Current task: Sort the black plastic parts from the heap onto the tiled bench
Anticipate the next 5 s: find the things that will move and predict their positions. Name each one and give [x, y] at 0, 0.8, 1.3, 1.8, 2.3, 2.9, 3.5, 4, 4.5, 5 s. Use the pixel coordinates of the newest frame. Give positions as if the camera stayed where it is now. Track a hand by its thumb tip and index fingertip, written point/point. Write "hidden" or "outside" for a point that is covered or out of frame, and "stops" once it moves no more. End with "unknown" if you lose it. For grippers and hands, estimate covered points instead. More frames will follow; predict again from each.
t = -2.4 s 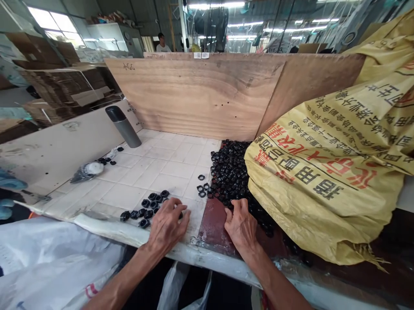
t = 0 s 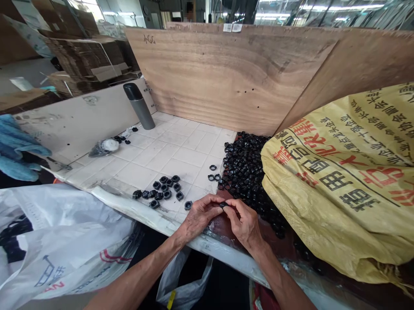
black plastic ring part: [223, 204] [223, 204] [221, 205] [222, 205] [222, 204] [222, 203] [221, 204] [220, 206] [218, 213] hidden
left hand: [225, 210]/[226, 203] [223, 207]/[225, 202] [223, 205]/[224, 204] [224, 204]/[224, 202] [224, 206]/[224, 201] [223, 205]/[224, 201] [223, 207]/[225, 202] [221, 209]/[223, 206] [218, 216]/[223, 212] [186, 205]/[189, 210]
right hand: [229, 206]/[225, 208] [227, 206]/[225, 208] [228, 209]/[220, 205] [227, 207]/[225, 202] [226, 209]/[223, 207] [225, 209]/[228, 215] [226, 208]/[223, 206] [222, 206]/[222, 211] [220, 215]/[221, 212] [233, 207]/[235, 197]

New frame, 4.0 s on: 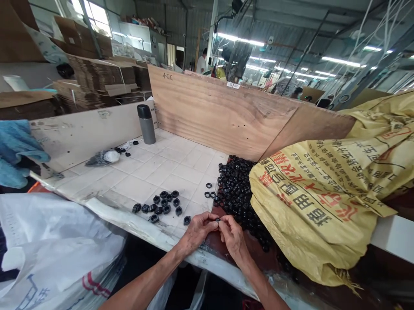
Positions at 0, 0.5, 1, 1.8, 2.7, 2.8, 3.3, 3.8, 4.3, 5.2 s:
left hand: [220, 222]/[221, 220] [218, 228]/[221, 226] [187, 219]/[189, 224] [214, 218]/[221, 213] [221, 217]/[225, 213] [222, 217]/[226, 213] [222, 217]/[224, 216] [224, 217]/[225, 215] [222, 217]/[224, 214] [222, 215]/[223, 212]
right hand: [221, 220]/[219, 225] [219, 228]/[218, 227] [228, 222]/[229, 213] [224, 220]/[224, 215] [225, 218]/[226, 211] [225, 219]/[229, 210] [224, 219]/[222, 216] [224, 217]/[224, 224] [224, 219]/[222, 214] [229, 218]/[223, 226]

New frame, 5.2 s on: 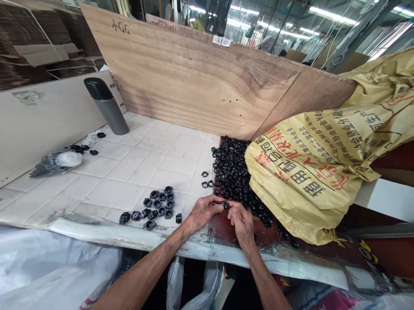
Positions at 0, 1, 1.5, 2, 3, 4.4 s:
right hand: [233, 208]/[227, 215] [226, 207]/[226, 203] [227, 207]/[225, 202] [228, 208]/[227, 200] [227, 207]/[227, 209] [227, 210]/[226, 211]

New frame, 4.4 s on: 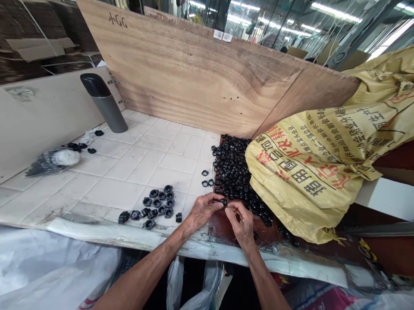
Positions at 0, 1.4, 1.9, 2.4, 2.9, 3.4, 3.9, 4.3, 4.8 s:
left hand: [224, 204]/[225, 199] [176, 203]/[183, 202] [209, 196]/[218, 186] [210, 213]/[218, 208] [217, 217]/[223, 211] [223, 218]/[227, 209] [223, 216]/[226, 210] stops
right hand: [227, 209]/[227, 210] [254, 234]/[251, 227] [225, 212]/[224, 207] [229, 221]/[229, 217] [227, 214]/[225, 207] [227, 217]/[224, 209] [226, 213]/[225, 213] [227, 216]/[225, 209] [226, 215]/[225, 221]

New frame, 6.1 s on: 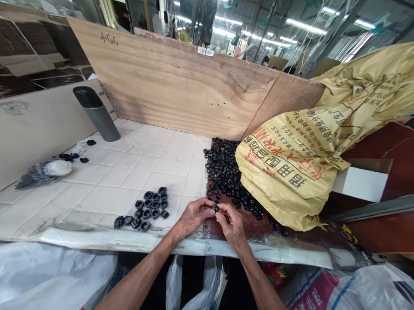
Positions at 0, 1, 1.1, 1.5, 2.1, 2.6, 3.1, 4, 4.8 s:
black plastic ring part: [215, 208] [213, 215] [212, 216] hidden hidden hidden hidden hidden hidden
left hand: [217, 210]/[216, 208] [215, 216]/[215, 214] [212, 219]/[214, 214] [216, 234]/[213, 230] [211, 205]/[213, 200] [214, 207]/[216, 198] [218, 210]/[220, 203] [218, 208]/[220, 202] [218, 209]/[221, 205]
right hand: [219, 212]/[218, 208] [216, 219]/[213, 216] [215, 219]/[213, 218] [232, 212]/[232, 212] [222, 210]/[222, 202] [220, 209]/[220, 203] [220, 209]/[221, 206] [222, 207]/[222, 202] [222, 206]/[222, 209]

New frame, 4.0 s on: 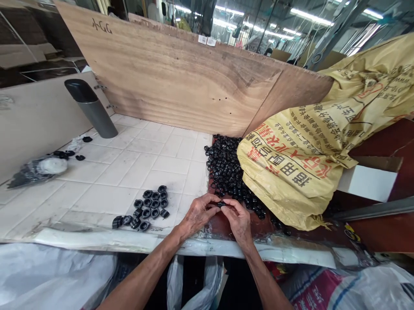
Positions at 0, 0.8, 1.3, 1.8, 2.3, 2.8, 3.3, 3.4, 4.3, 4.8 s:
black plastic ring part: [220, 204] [221, 205] [221, 206] [220, 205] [219, 204] [218, 205] [180, 206] [173, 206] stops
black plastic ring part: hidden hidden hidden hidden hidden hidden hidden [241, 209] [220, 205] [222, 204]
left hand: [220, 208]/[221, 202] [219, 209]/[223, 205] [219, 209]/[222, 204] [218, 207]/[221, 202] [218, 207]/[221, 203] [219, 208]/[222, 205] [192, 205]/[194, 206] [205, 206]/[207, 204] [220, 209]/[220, 197] [221, 207]/[224, 200]
right hand: [224, 206]/[224, 201] [224, 206]/[224, 208] [227, 207]/[224, 204] [224, 208]/[223, 214] [223, 207]/[222, 209] [221, 210]/[220, 207] [244, 208]/[246, 203] [240, 209]/[242, 201] [222, 209]/[223, 202] [225, 207]/[225, 201]

